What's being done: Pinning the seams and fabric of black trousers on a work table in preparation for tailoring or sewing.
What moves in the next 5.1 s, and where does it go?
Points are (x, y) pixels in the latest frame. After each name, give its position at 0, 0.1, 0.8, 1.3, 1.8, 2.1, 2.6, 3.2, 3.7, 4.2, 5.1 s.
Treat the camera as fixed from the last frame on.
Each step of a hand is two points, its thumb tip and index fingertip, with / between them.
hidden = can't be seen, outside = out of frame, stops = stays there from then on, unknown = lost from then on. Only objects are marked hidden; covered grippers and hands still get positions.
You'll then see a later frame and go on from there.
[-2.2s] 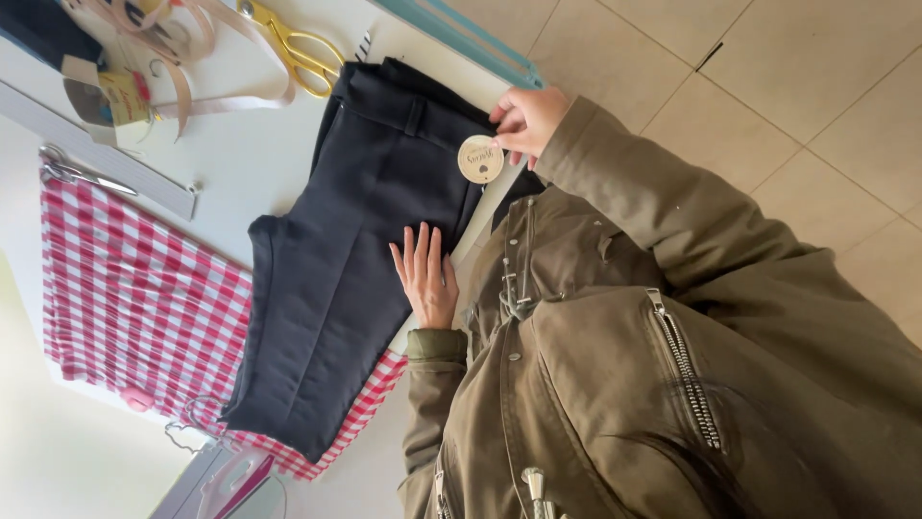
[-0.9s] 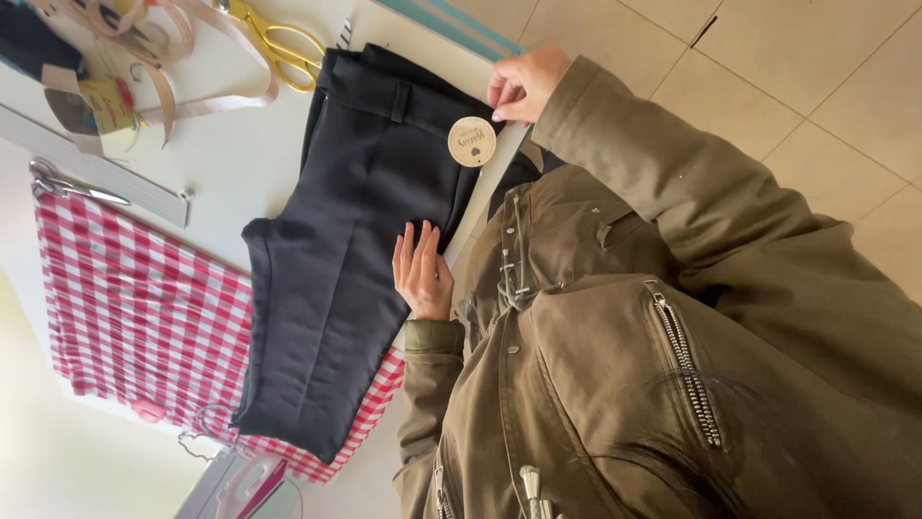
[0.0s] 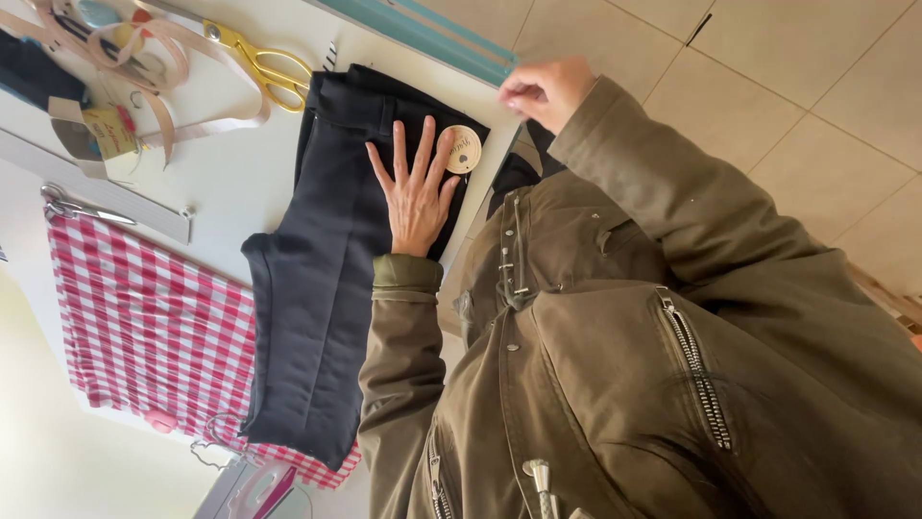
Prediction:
black trousers: (339, 259) (339, 259) (339, 259) (339, 259) (339, 259) (339, 259) (339, 259) (316, 282) (359, 285) stops
round beige tag: (460, 148) (460, 148) (455, 150) (450, 150) (465, 123) (465, 123) (465, 123) (465, 123) hidden hidden hidden
left hand: (460, 175)/(450, 129) (459, 175)/(449, 128) (454, 174)/(435, 126) (435, 265)/(392, 243) (383, 359)/(345, 361) (343, 406)/(318, 415) (332, 465)/(313, 475) (321, 475)/(311, 482) (318, 477)/(308, 480) (318, 475)/(313, 477) (324, 474)/(322, 478)
right hand: (508, 100)/(502, 97) (503, 96)/(495, 90) (447, 137)/(437, 128) (448, 158)/(432, 150) (412, 208)/(367, 182) (396, 198)/(357, 169) (330, 304)/(287, 290) (289, 423)/(255, 431) (250, 434)/(245, 444) (252, 433)/(246, 432) (255, 424)/(249, 431)

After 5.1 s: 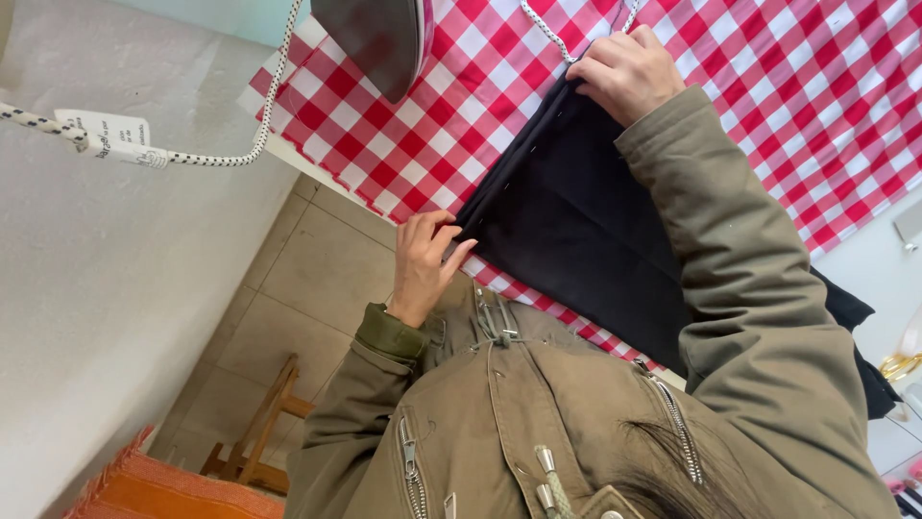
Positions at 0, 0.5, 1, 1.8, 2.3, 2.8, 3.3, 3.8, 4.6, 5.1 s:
black trousers: (627, 238) (622, 241) (628, 242) (627, 242) (630, 238) (628, 238) (622, 237) (613, 234) (619, 275) (676, 308)
left hand: (473, 243)/(457, 232) (470, 246)/(453, 241) (475, 248)/(462, 244) (476, 253)/(464, 239) (469, 263)/(467, 244) (471, 263)/(470, 241) (463, 247)/(452, 238) (458, 234)/(438, 236) (586, 93)/(586, 79) (570, 79)/(570, 76)
right hand: (582, 90)/(579, 77) (581, 84)/(585, 84) (582, 85)/(583, 85) (589, 85)/(589, 78) (591, 88)/(593, 67) (584, 80)/(589, 60) (587, 77)/(593, 63) (581, 76)/(586, 60) (707, 126)/(726, 95) (618, 241)/(660, 192)

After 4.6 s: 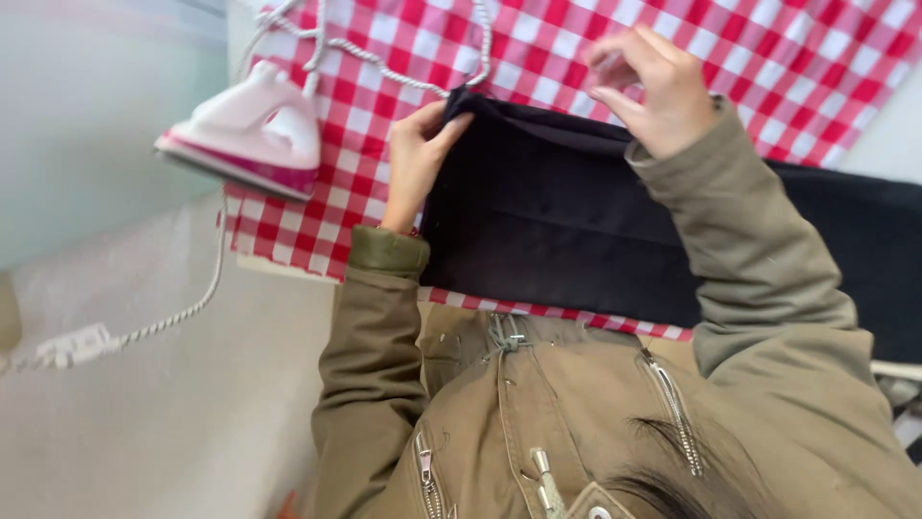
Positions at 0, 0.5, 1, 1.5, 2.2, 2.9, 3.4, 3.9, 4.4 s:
black trousers: (641, 238) (763, 249) (694, 243) (634, 264) (564, 256) (618, 250) (642, 275) (569, 267) (573, 238)
left hand: (468, 116)/(468, 101) (454, 107)/(457, 102) (451, 110)/(454, 105) (480, 138)/(476, 115) (451, 246)/(440, 226) (541, 361)/(547, 351) (553, 358)/(556, 358) (439, 291)/(413, 279) (487, 260)/(460, 219)
right hand: (584, 103)/(583, 69) (583, 225)/(599, 165) (695, 228)/(735, 179) (501, 161)/(492, 75) (524, 167)/(514, 148) (676, 159)/(686, 159) (690, 165)/(703, 164) (492, 86)/(486, 76) (460, 85)/(456, 70)

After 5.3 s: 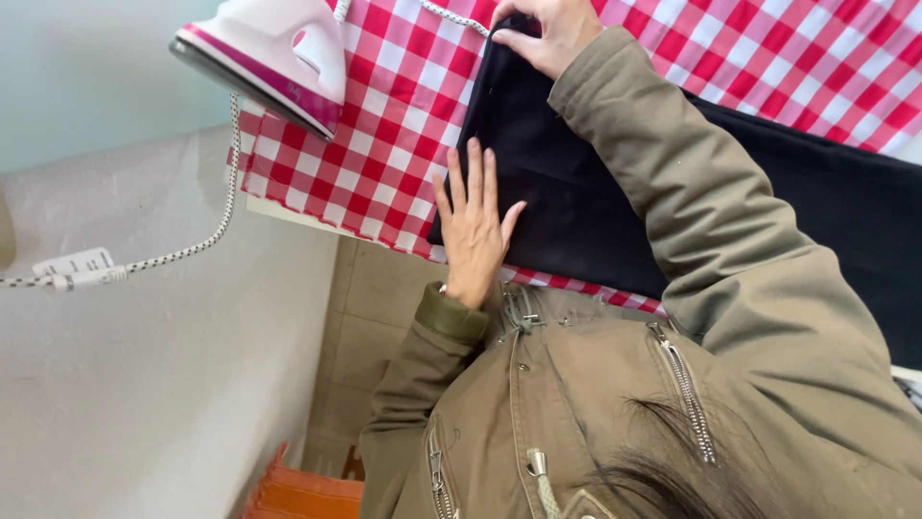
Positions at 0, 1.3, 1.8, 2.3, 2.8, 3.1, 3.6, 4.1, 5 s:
black trousers: (619, 223) (651, 197) (731, 195) (739, 197) (770, 206) (741, 210) (741, 219) (795, 266) (839, 308)
left hand: (524, 202)/(486, 149) (501, 53)/(496, 49) (500, 55)/(496, 51) (509, 79)/(498, 69) (524, 206)/(526, 203) (576, 233)/(582, 224) (512, 90)/(504, 40) (562, 94)/(567, 80) (869, 334)/(900, 323)
right hand: (500, 37)/(498, 18) outside (573, 224)/(568, 203) (574, 219)/(569, 195) (617, 204)/(614, 185) (566, 242)/(554, 206) (598, 219)/(589, 202) (763, 341)/(771, 303) (866, 401)/(866, 379)

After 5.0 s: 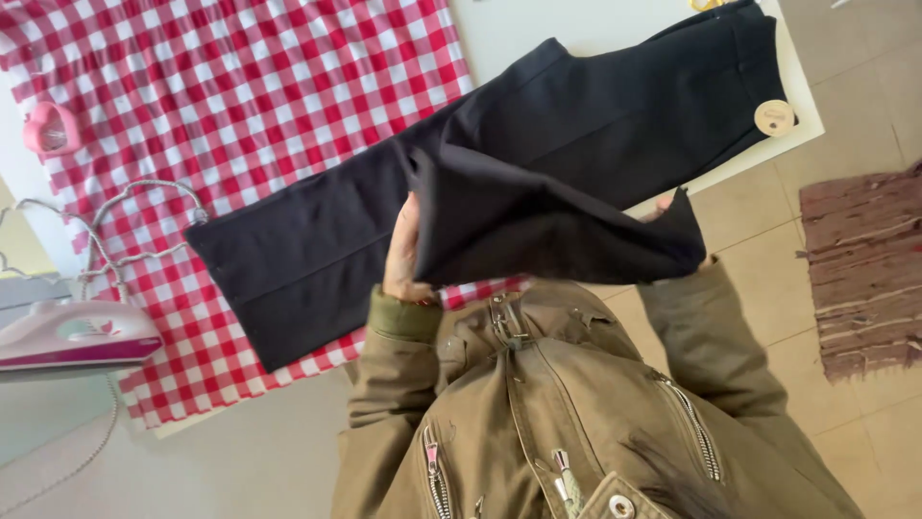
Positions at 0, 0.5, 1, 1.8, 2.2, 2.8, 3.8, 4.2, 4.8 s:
black trousers: (497, 180) (501, 148) (492, 170) (486, 139) (490, 167) (510, 174) (466, 181) (501, 165) (521, 172)
left hand: (416, 194)/(443, 169) (536, 219)/(554, 217) (510, 154)/(513, 159) (525, 182)/(526, 173) (407, 188)/(400, 176) (183, 305)/(179, 297) (257, 277)/(254, 256) (257, 280)/(254, 259) (244, 279)/(241, 259)
right hand: (690, 208)/(674, 192) (620, 235)/(602, 240) (594, 204)/(598, 231) (557, 188)/(551, 184) (650, 170)/(637, 163) (374, 346)/(324, 323) (421, 457)/(451, 454) (484, 481)/(508, 461) outside

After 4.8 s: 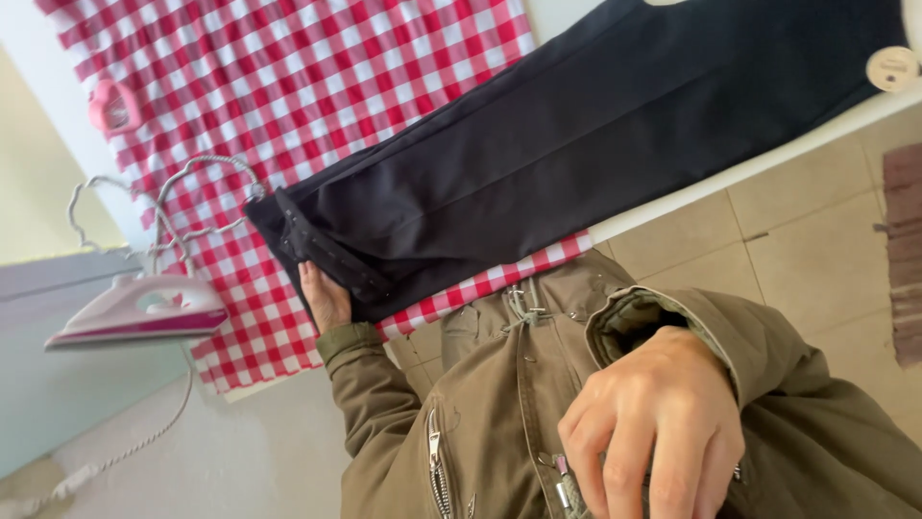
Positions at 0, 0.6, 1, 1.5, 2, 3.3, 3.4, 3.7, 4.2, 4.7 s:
black trousers: (583, 144) (533, 155) (546, 147) (551, 149) (554, 145) (661, 151) (641, 159) (635, 175) (651, 206) (584, 112)
round beige tag: (893, 68) (893, 68) (893, 68) (893, 68) (854, 75) hidden hidden hidden hidden hidden
left hand: (305, 263)/(301, 243) (310, 265)/(304, 243) (313, 263)/(307, 242) (312, 246)/(265, 249) (710, 151)/(702, 109) (807, 174)/(810, 158) (771, 162)/(770, 151) (901, 210)/outside outside (688, 362)/(614, 347)
right hand: outside outside/(677, 515) (686, 518)/(666, 516) (750, 143)/(742, 124) (834, 72)/(883, 38) (803, 188)/(790, 204) (802, 199)/(801, 219) (758, 201)/(755, 189) (640, 154)/(633, 140) (562, 192)/(547, 176)

